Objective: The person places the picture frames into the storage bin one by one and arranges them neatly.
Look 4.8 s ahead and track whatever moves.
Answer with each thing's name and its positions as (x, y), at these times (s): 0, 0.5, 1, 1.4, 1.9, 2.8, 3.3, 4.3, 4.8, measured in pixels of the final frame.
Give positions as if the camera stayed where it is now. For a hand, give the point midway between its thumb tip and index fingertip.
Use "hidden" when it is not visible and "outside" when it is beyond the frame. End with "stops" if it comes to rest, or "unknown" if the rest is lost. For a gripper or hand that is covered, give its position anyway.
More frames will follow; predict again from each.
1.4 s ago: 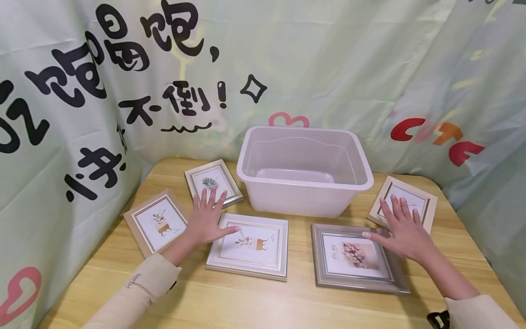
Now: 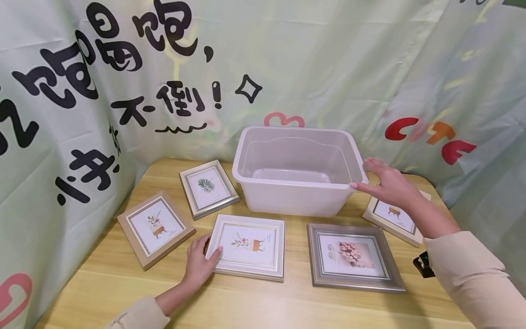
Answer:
white picture frame with deer print: (246, 246) (246, 246) (245, 246) (242, 242) (235, 234) (217, 213) (206, 202) (201, 170) (201, 151)
left hand: (219, 243) (217, 244) (218, 246) (212, 240) (205, 223) (191, 195) (189, 186) (181, 145) (178, 121)

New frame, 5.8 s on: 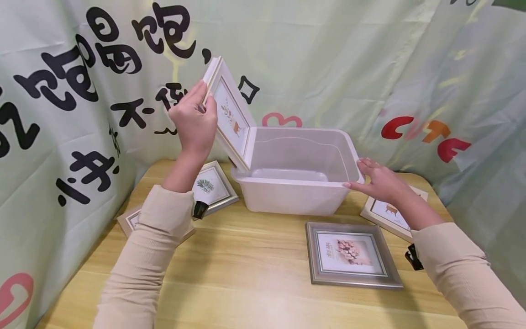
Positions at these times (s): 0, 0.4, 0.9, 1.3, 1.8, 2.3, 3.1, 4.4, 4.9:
white picture frame with deer print: (230, 116) (243, 124) (248, 143) (249, 147) (249, 151) stops
left hand: (209, 85) (226, 99) (239, 123) (246, 135) (249, 141) (250, 144) (251, 149) (213, 178) (209, 198)

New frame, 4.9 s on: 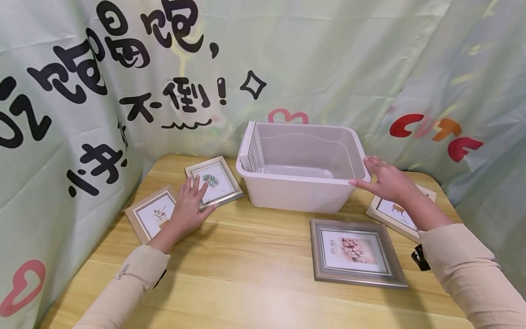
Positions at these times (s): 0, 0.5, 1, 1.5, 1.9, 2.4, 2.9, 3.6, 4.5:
light wood picture frame with deer print: (157, 218) (157, 218) (157, 218) (157, 218) (163, 220) (162, 220) (164, 221) (167, 223) (171, 222)
left hand: (215, 194) (206, 208) (185, 214) (154, 217) (139, 223) (140, 229) (140, 230) (135, 219) (140, 212)

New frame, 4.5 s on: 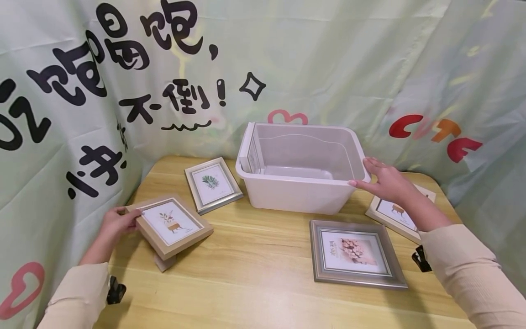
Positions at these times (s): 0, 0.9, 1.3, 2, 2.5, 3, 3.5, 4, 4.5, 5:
light wood picture frame with deer print: (170, 224) (175, 221) (175, 214) (182, 205) (191, 195) (198, 181) (205, 166) (208, 151) (207, 127) (217, 108)
left hand: (139, 213) (144, 200) (141, 190) (153, 184) (167, 179) (174, 172) (185, 161) (188, 143) (184, 118) (191, 95)

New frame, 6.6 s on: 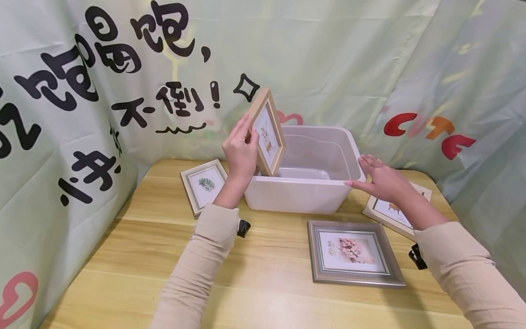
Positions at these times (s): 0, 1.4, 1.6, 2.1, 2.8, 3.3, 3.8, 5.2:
light wood picture frame with deer print: (266, 133) (257, 150) stops
left hand: (255, 120) (263, 152) (261, 156) (254, 161) (241, 143) (221, 164) (218, 187) (218, 213)

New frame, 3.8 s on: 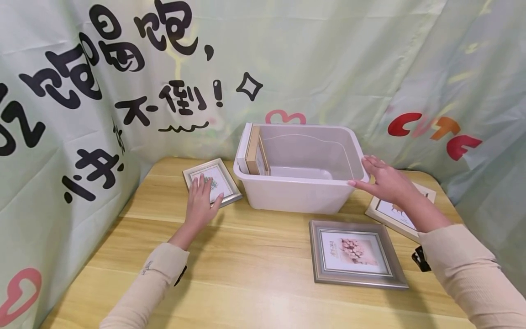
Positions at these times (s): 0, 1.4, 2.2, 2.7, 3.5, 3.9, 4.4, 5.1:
silver picture frame with green leaf print: (210, 185) (210, 185) (213, 197) (215, 203) (218, 211) stops
left hand: (220, 186) (220, 213) (225, 227) (229, 237) (236, 248) (230, 235) (211, 211) (196, 194)

